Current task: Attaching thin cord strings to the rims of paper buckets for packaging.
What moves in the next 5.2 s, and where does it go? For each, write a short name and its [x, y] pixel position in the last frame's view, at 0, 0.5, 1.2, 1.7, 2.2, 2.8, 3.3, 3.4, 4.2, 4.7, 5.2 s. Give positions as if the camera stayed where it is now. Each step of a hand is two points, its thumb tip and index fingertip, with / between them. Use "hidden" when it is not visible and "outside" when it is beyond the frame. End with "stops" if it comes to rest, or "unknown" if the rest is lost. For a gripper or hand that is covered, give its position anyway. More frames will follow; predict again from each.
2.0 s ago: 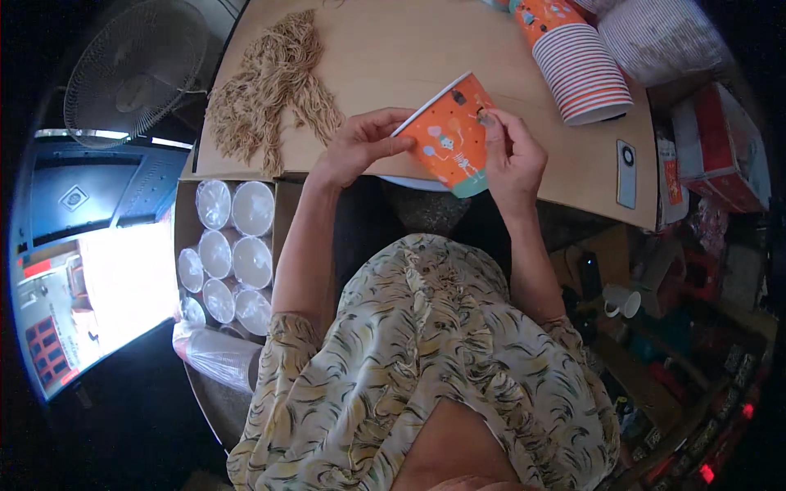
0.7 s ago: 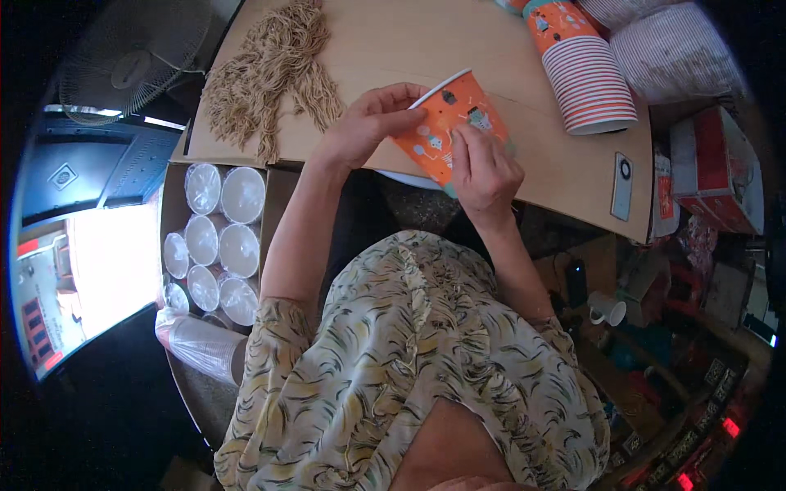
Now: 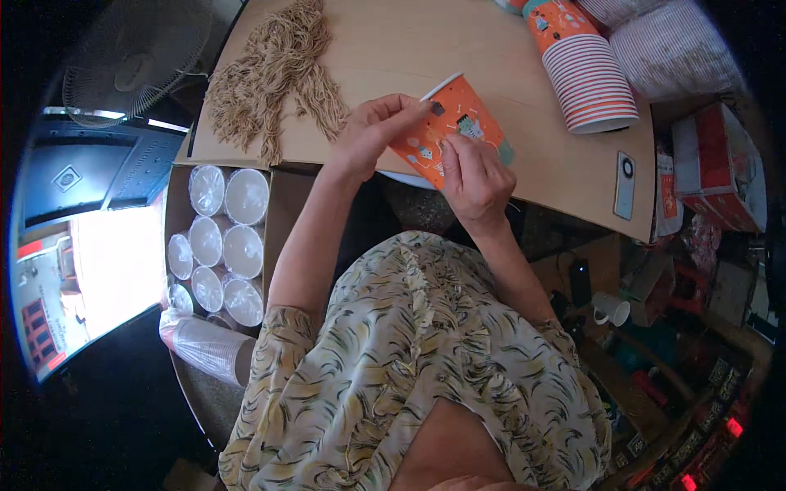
orange paper bucket with white interior: [452, 130] [446, 132] [426, 89] [426, 89] [426, 89] [424, 89] [426, 90] [428, 90] [446, 97] [450, 91] [460, 100]
thin tan cord string: [442, 137] [449, 128] [464, 148] [469, 189] [490, 184] [453, 141] [455, 141] [455, 142] [479, 150] [507, 158] [523, 146]
left hand: [424, 112]/[427, 115] [420, 135]/[424, 124] [435, 142]/[440, 115] [452, 186]/[460, 176] [426, 144]/[427, 131] [429, 135]/[426, 122] [434, 139]/[432, 127] [436, 141]/[435, 131] [467, 148]/[464, 141] [499, 125]/[500, 131] [505, 144]/[505, 149]
right hand: [445, 145]/[453, 137] [455, 141]/[461, 136] [471, 162]/[465, 166] [475, 199]/[476, 193] [486, 191]/[487, 187] [459, 156]/[461, 154] [458, 152]/[461, 150] [458, 152]/[461, 151] [489, 179]/[497, 158] [535, 169]/[532, 151] [547, 150]/[541, 135]

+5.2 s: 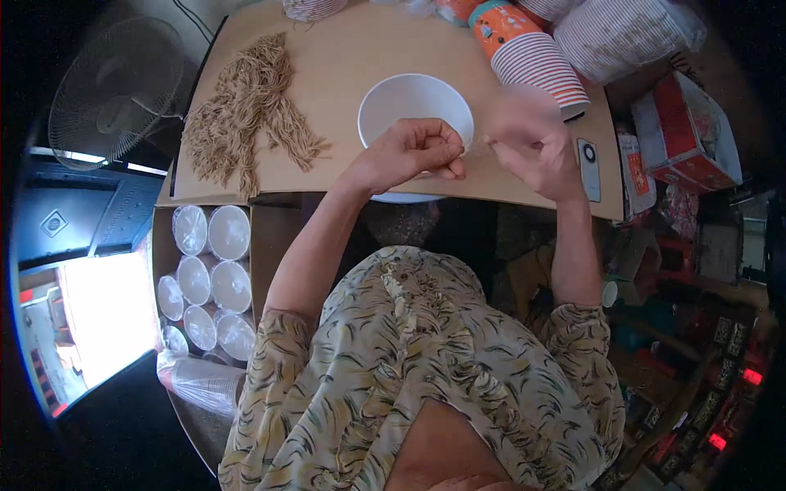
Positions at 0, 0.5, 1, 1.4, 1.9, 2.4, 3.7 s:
left hand: [459, 146]/[461, 151] [462, 144]/[462, 151] [461, 144]/[463, 152] [459, 149]/[466, 153] [456, 157]/[465, 151] [452, 156]/[459, 153] [444, 152]/[450, 146]
right hand: [498, 144]/[489, 131] [482, 152]/[477, 130] [479, 158]/[476, 132] [482, 157]/[482, 145] [476, 155]/[470, 153] [478, 156]/[474, 158] [466, 147]/[469, 139]

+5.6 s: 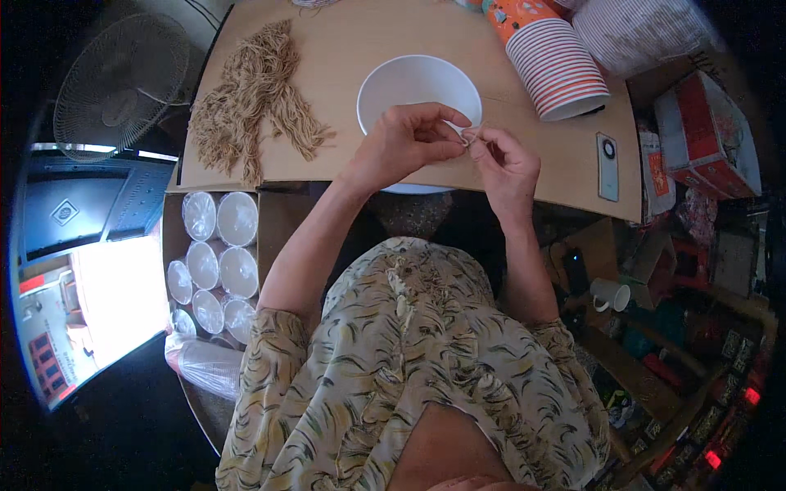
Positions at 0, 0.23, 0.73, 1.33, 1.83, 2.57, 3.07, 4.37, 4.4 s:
left hand: [458, 149]/[465, 128] [457, 149]/[462, 133] [454, 142]/[452, 136] stops

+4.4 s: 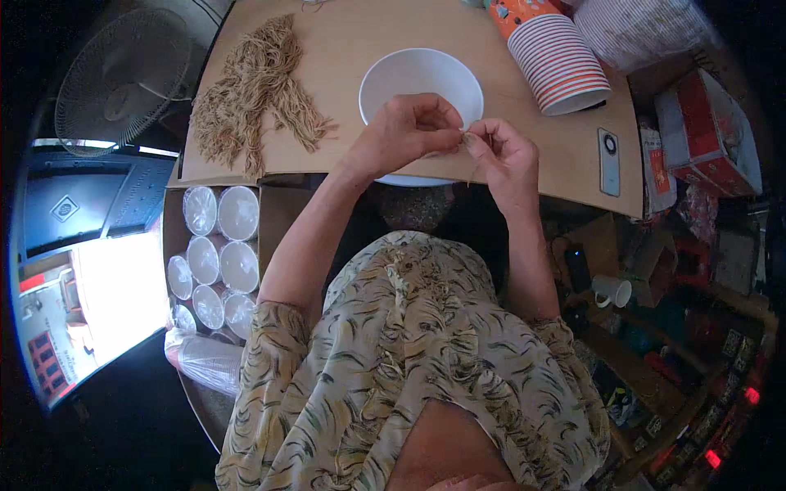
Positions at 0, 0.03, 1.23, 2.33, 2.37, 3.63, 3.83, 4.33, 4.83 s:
thin tan cord string: [467, 136] [467, 136] [462, 135] [462, 142] [462, 142] [469, 138] [470, 135] [492, 151] [535, 121]
left hand: [455, 137]/[455, 133] [455, 137]/[455, 133] [452, 141]/[451, 135] [452, 133]/[449, 129] [451, 133]/[448, 129] [446, 143]/[462, 108] [449, 141]/[464, 108] [453, 146]/[455, 138] [418, 140]/[426, 96]
right hand: [467, 137]/[468, 135] [468, 137]/[468, 135] [470, 136]/[467, 130] [470, 137]/[469, 139] [470, 137]/[468, 138] [476, 126]/[469, 130] [482, 125]/[476, 126] [507, 161]/[509, 161] [559, 151]/[551, 139]

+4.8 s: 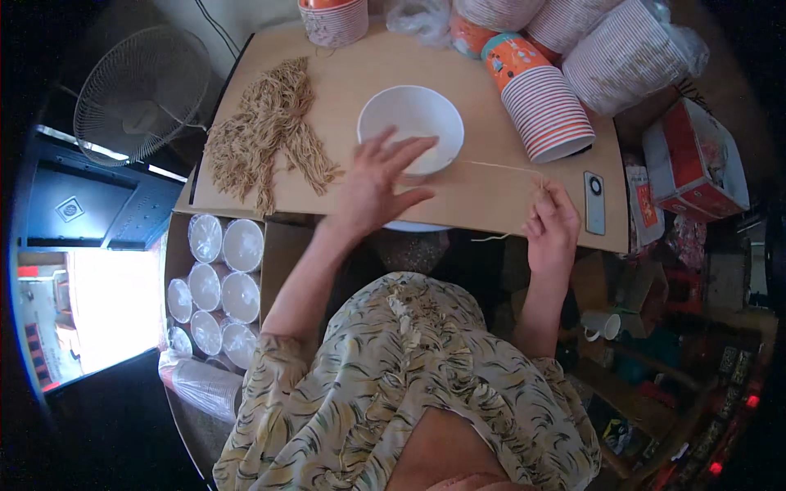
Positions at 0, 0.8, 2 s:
thin tan cord string: [522, 172] [486, 145] [457, 143]
left hand: [419, 190]/[427, 151] [476, 215]/[497, 195] [388, 172]/[401, 161]
right hand: [542, 199]/[536, 188] [508, 186]/[503, 150] [449, 207]/[444, 182]

